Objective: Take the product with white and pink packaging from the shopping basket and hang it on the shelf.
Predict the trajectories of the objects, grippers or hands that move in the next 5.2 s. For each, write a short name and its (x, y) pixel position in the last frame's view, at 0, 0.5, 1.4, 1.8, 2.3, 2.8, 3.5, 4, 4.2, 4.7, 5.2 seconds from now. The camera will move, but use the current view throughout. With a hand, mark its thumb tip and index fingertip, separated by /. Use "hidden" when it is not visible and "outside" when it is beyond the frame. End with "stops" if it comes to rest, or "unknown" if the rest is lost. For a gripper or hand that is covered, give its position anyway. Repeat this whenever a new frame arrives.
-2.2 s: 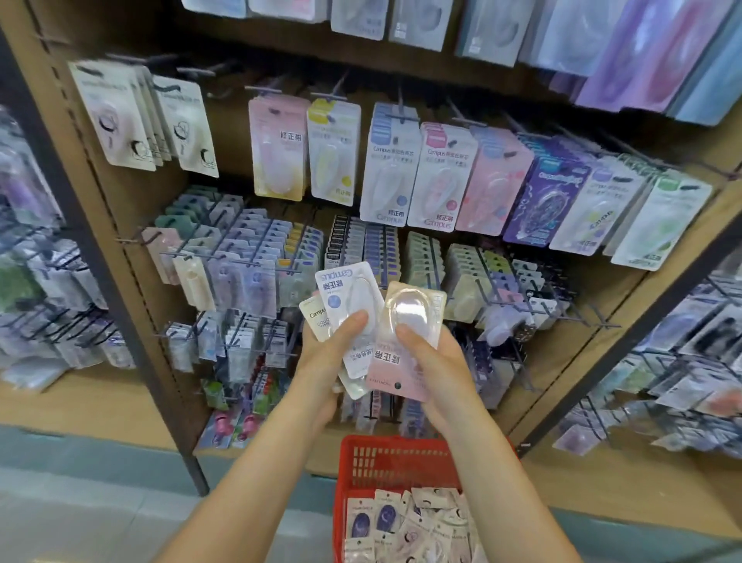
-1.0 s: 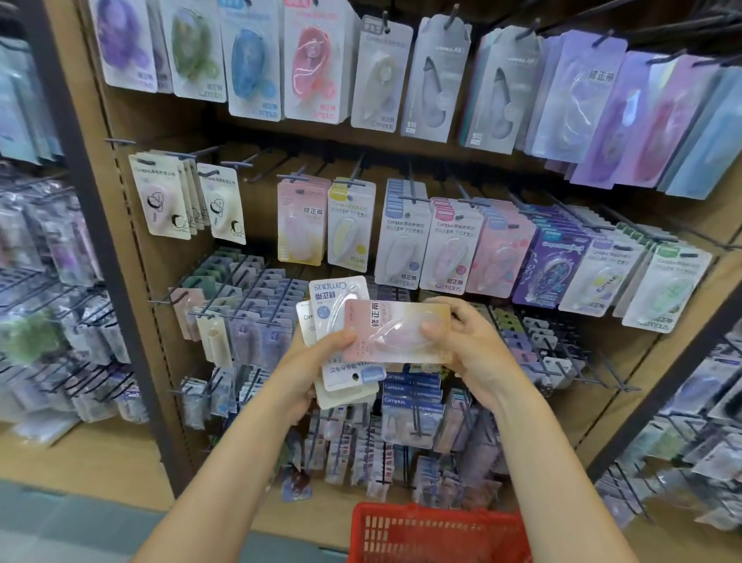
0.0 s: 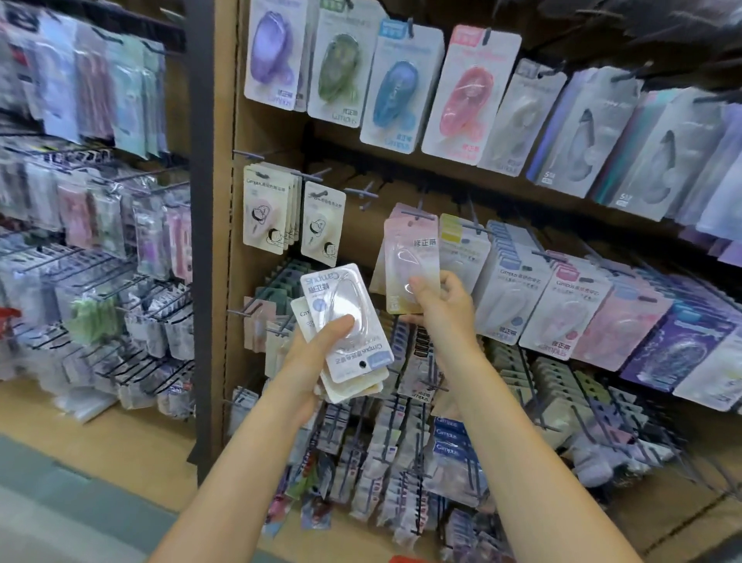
white and blue correction tape pack: (347, 322) (352, 318) (413, 342) (435, 332) (453, 366) (545, 326) (511, 307) (502, 301) (505, 304) stops
cream cartoon pack with pink correction tape: (325, 354) (324, 344) (381, 355) (396, 366) (404, 348) (437, 357) (442, 354) (432, 356) (436, 363) (445, 372) (405, 333)
left hand: (352, 323)/(342, 305) (352, 321)/(347, 299) (408, 340)/(408, 324) (416, 351)/(410, 331) (431, 343)/(423, 328) (461, 339)/(444, 326) (467, 338)/(447, 321) (452, 343)/(439, 328) (460, 349)/(445, 336) (465, 355)/(456, 340) (353, 319)/(351, 310)
right hand: (416, 275)/(418, 273) (407, 268)/(409, 276) (425, 314)/(430, 310) (454, 311)/(463, 314) (469, 360)/(473, 350) (571, 332)/(561, 331) (510, 318)/(513, 329) (488, 331)/(499, 346) (491, 342)/(508, 352) (449, 375)/(453, 378) (407, 334)/(408, 326)

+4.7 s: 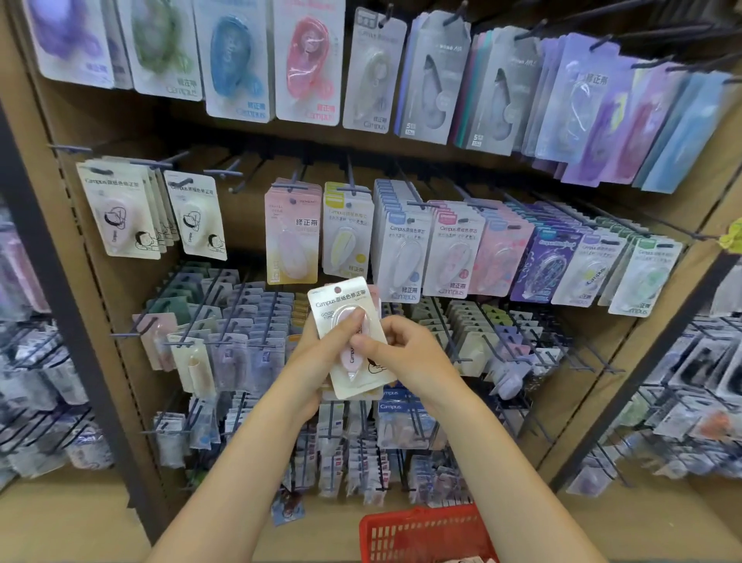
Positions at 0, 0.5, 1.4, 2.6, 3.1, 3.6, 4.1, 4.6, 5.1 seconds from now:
cream cartoon pack with pink correction tape: (351, 337) (306, 309) (106, 212) stops
pink and yellow correction tape pack: hidden (243, 334) (43, 327) (94, 321) (280, 279) (296, 241) (288, 241) (290, 230) (290, 221)
white and yellow correction tape pack: hidden hidden hidden hidden (228, 326) (230, 316) (223, 315) (226, 314) (239, 313)
pink and yellow correction tape pack: hidden hidden hidden hidden (221, 263) (220, 254) (213, 251) (219, 253) (233, 251)
left hand: (363, 315)/(360, 304) (245, 308)/(248, 300) (31, 296)/(38, 292) (80, 289)/(93, 285) (228, 290)/(212, 272) (229, 281)/(213, 261) (224, 281)/(205, 259) (229, 282)/(217, 260) (223, 275)/(221, 258)
right hand: (352, 338)/(360, 339) (307, 310)/(308, 302) (97, 205)/(119, 199) (86, 317)/(122, 312) (285, 278)/(292, 277) (304, 245)/(308, 239) (298, 241)/(307, 245) (291, 251)/(309, 258) (246, 310)/(255, 310)

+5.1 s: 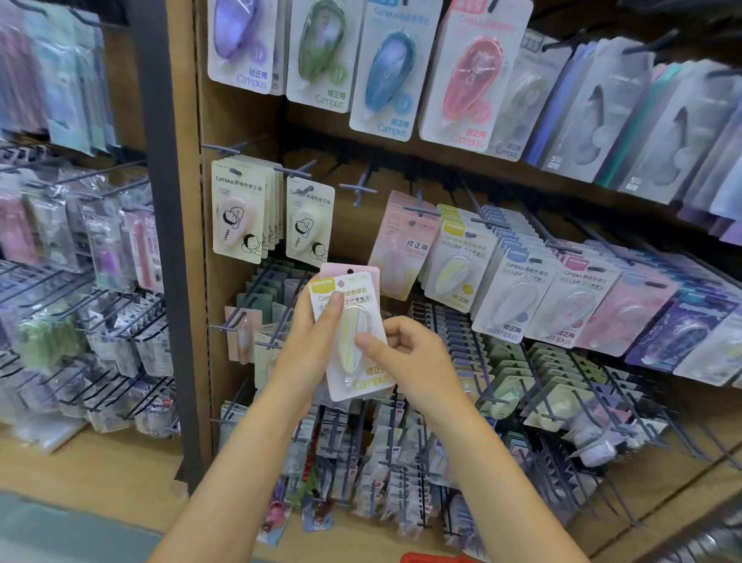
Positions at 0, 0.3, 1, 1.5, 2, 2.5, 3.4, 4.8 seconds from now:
white and yellow correction tape pack: (351, 335) (398, 317) (458, 277) (461, 264) stops
pink and yellow correction tape pack: (351, 269) (349, 333) (383, 318) (416, 315) (397, 303) (407, 264) (401, 246) (401, 246)
cream cartoon pack with pink correction tape: hidden hidden hidden (385, 306) (361, 316) (339, 313) (329, 312) (236, 213)
left hand: (338, 293)/(338, 274) (360, 318)/(341, 284) (384, 311)/(372, 277) (421, 315)/(406, 291) (378, 302)/(379, 283) (340, 296)/(340, 275) (328, 301)/(282, 255) (233, 228)/(215, 191)
right hand: (358, 334)/(364, 334) (405, 317)/(407, 318) (470, 276)/(480, 278) (427, 319)/(422, 324) (403, 315)/(399, 306) (417, 273)/(415, 263) (404, 263)/(413, 231) (242, 220)/(251, 177)

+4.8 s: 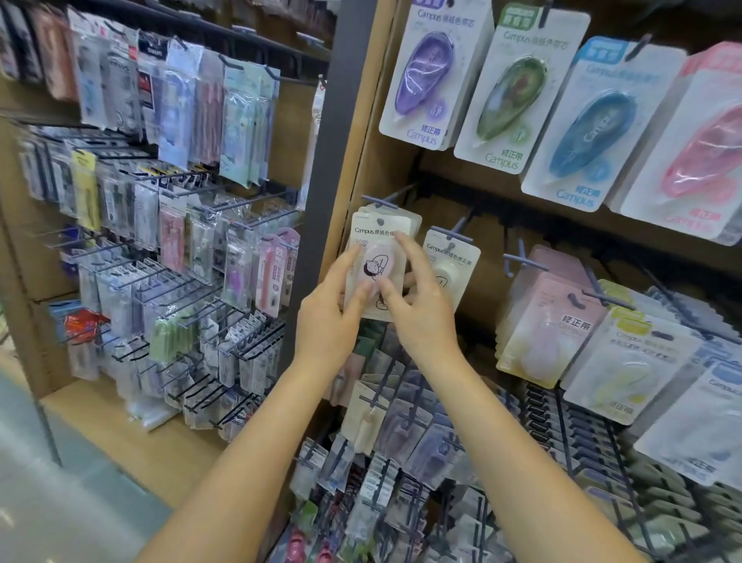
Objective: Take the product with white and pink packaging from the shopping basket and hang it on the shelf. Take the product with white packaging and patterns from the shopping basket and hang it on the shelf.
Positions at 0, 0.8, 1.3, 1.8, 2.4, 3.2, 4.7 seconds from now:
cream cartoon pack with pink correction tape: (377, 266) (383, 244) stops
left hand: (368, 279)/(358, 239) (442, 474)/(428, 437) outside outside outside outside outside
right hand: (379, 273)/(397, 229) (482, 489)/(484, 457) outside outside outside outside outside

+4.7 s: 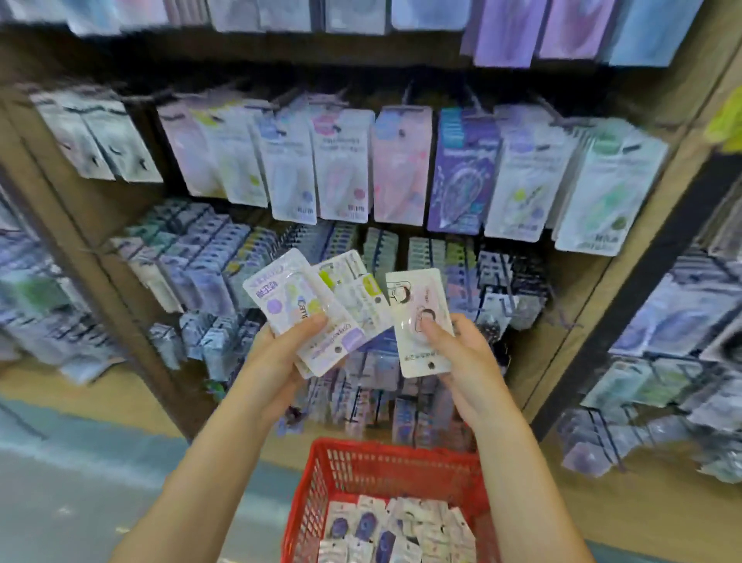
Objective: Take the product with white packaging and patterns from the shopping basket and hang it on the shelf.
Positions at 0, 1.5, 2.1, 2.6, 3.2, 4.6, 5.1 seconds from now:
cream cartoon pack with pink correction tape: (420, 323) (98, 194) (57, 173) (66, 146) stops
white and yellow correction tape pack: (362, 309) (25, 198) (6, 174) (0, 199) (35, 192) (223, 167) (231, 160)
white and purple correction tape pack: (303, 311) outside outside outside outside (147, 216) (132, 224)
cream cartoon pack with white correction tape: (337, 282) outside outside outside outside (175, 206) (154, 218)
left hand: (335, 319)/(324, 298) outside/(22, 191) outside outside outside (149, 213)/(159, 198) (123, 216)/(144, 208)
right hand: (421, 320)/(419, 315) (66, 173)/(97, 168) (34, 186)/(44, 177) (37, 148)/(55, 152) (24, 206)/(41, 208) (213, 144)/(235, 127) (217, 157)/(235, 127)

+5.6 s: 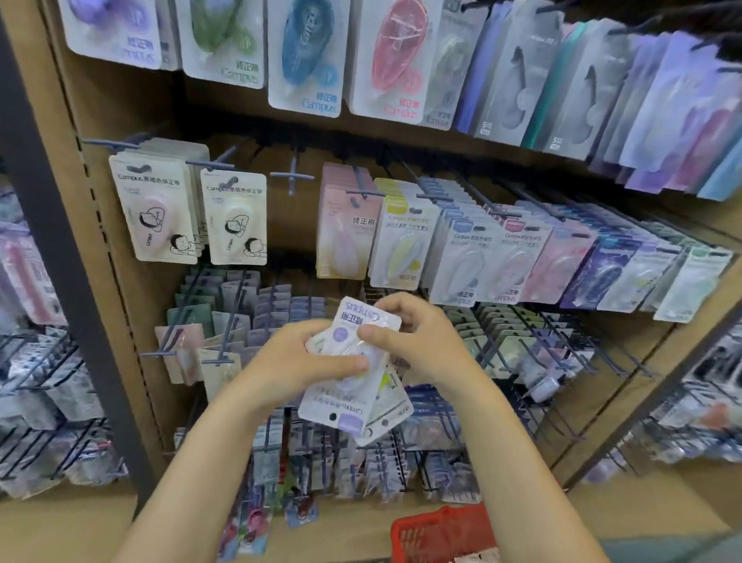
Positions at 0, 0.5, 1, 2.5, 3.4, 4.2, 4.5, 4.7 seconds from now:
white and purple correction tape pack: (349, 364) (487, 313) (653, 323) (652, 279) (652, 279) hidden hidden hidden
cream cartoon pack with white correction tape: (383, 409) (458, 340) (594, 321) (665, 316) (524, 310) (225, 235) (225, 239) (231, 228)
left hand: (368, 362)/(366, 341) (450, 307)/(449, 294) (581, 307)/(584, 300) (660, 305)/(653, 314) (514, 314)/(511, 309) (208, 244)/(183, 209) (205, 242)/(189, 213) (216, 232)/(194, 195)
right hand: (359, 327)/(369, 317) (520, 308)/(534, 303) (675, 321)/(666, 327) (700, 313)/(677, 301) (539, 312)/(544, 252) (231, 235)/(229, 193) (232, 234)/(238, 197) (234, 230)/(238, 190)

